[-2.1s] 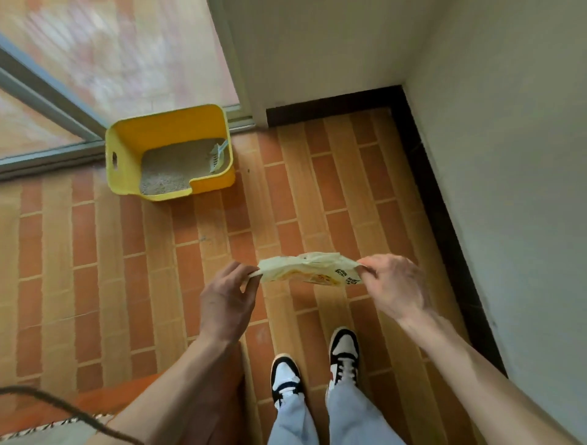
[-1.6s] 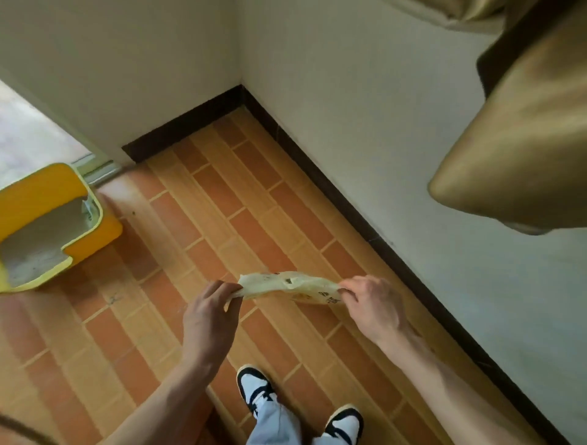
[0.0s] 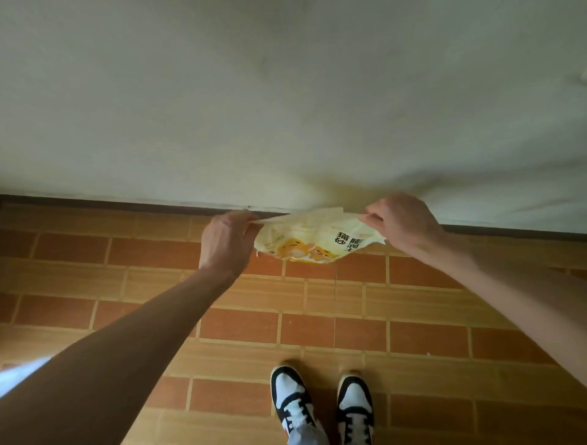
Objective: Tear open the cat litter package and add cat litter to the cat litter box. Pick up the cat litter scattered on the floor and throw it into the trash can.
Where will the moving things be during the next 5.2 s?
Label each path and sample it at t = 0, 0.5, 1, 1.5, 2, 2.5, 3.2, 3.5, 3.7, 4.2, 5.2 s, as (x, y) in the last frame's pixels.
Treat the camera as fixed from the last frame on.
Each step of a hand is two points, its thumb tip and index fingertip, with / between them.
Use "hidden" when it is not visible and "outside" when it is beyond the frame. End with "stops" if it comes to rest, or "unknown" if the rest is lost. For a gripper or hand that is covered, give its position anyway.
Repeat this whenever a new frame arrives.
pale yellow cat litter bag: (315, 236) (308, 212) (319, 231) (319, 231) (319, 231) (319, 231) hidden hidden hidden hidden hidden
left hand: (258, 224)/(257, 220) (254, 185)/(252, 177) (274, 201)/(258, 174) unknown
right hand: (362, 215)/(378, 230) (359, 201)/(364, 182) (368, 194)/(389, 153) unknown

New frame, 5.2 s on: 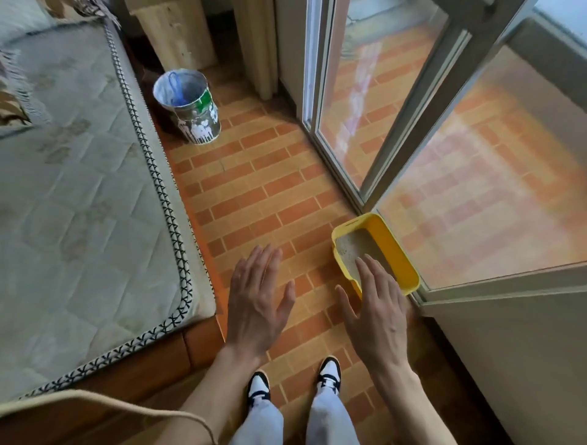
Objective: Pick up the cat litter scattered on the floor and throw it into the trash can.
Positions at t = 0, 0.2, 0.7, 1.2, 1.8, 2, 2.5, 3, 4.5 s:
left hand: (289, 279)/(277, 250) (303, 273)/(291, 250) (304, 288)/(296, 274) (300, 296)/(296, 285) (304, 295)/(301, 286) (302, 292)/(301, 284) (291, 287)/(296, 283) (294, 284)/(303, 281) (301, 286)/(311, 284)
right hand: (341, 291)/(364, 262) (343, 284)/(359, 259) (332, 292)/(343, 276) (319, 296)/(326, 285) (318, 293)/(324, 287) (321, 289)/(325, 287) (328, 285)/(326, 284) (310, 288)/(312, 293) (329, 274)/(330, 282)

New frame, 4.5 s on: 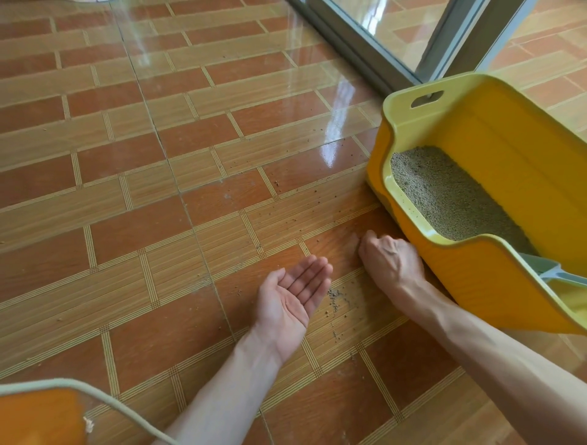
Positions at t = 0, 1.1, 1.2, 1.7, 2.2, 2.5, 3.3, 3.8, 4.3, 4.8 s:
handful of grey cat litter granules: (336, 296) (297, 289) (294, 291) (284, 295) (285, 295) (285, 294) (276, 291) (271, 288) stops
left hand: (289, 271)/(321, 263) (294, 271)/(317, 257) (289, 270)/(316, 259) (281, 271)/(308, 260) (279, 271)/(307, 261) (275, 273)/(303, 261) (289, 275)/(308, 258) (265, 266)/(294, 254) (261, 262)/(291, 251) (265, 262)/(293, 250)
right hand: (372, 237)/(376, 260) (310, 261)/(322, 277) (336, 240)/(351, 258) (342, 217)/(357, 223) (369, 237)/(367, 235) (350, 248)/(355, 268) (275, 278)/(292, 288) (334, 194)/(351, 200) (322, 206)/(321, 192) (312, 221)/(325, 225)

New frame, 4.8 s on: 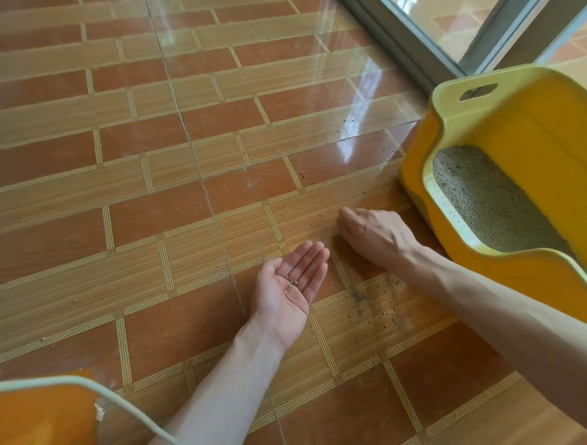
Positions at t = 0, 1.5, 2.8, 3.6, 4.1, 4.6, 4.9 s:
handful of grey cat litter granules: (292, 283) (287, 293) (302, 306) stops
left hand: (289, 259)/(319, 248) (281, 269)/(311, 257) (298, 282)/(329, 270) (296, 285)/(328, 274) (301, 287)/(330, 273) stops
right hand: (340, 218)/(353, 223) (351, 278)/(348, 283) (342, 308)/(381, 312) (387, 303)/(379, 307) (316, 292)/(326, 302) (377, 273)/(387, 293) (371, 269)/(391, 276)

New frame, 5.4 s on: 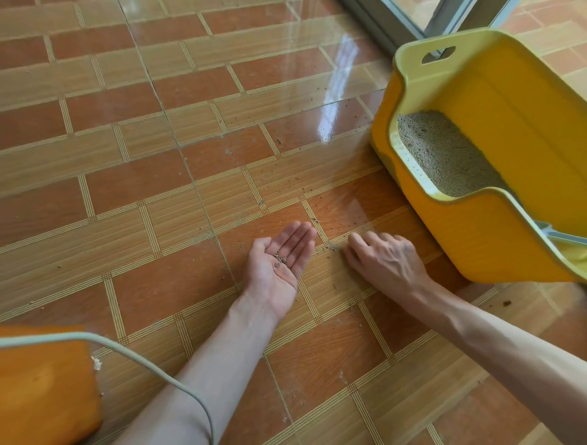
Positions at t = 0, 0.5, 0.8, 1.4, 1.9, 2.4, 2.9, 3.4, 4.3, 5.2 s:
handful of grey cat litter granules: (280, 260) (280, 260) (272, 263) (247, 228) hidden hidden hidden hidden hidden hidden
left hand: (276, 239)/(305, 227) (276, 240)/(305, 227) (269, 242)/(297, 228) (244, 204)/(275, 182) unknown
right hand: (347, 243)/(362, 247) (356, 250)/(354, 257) (359, 250)/(356, 259) (371, 185)/(380, 208) unknown

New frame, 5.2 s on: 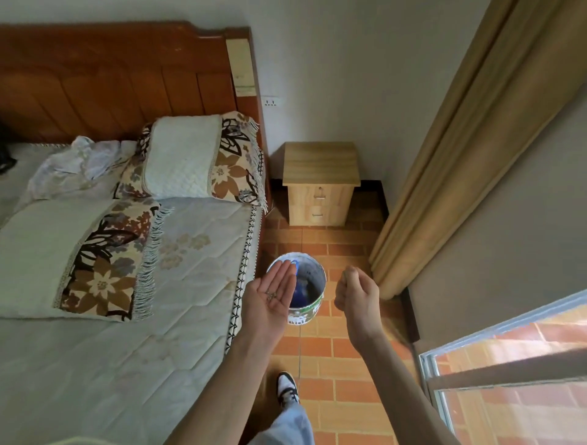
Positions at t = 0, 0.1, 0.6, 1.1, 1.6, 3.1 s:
handful of grey cat litter granules: (272, 296) (269, 277) (274, 234) hidden hidden hidden
left hand: (265, 280)/(286, 266) (263, 261)/(283, 248) (265, 225)/(282, 218) (269, 240)/(281, 235) (273, 242)/(282, 241) (292, 252)/(288, 247)
right hand: (348, 270)/(350, 286) (342, 254)/(346, 267) (327, 216)/(328, 223) (322, 238)/(322, 242) (318, 249)/(320, 253) (311, 243)/(315, 249)

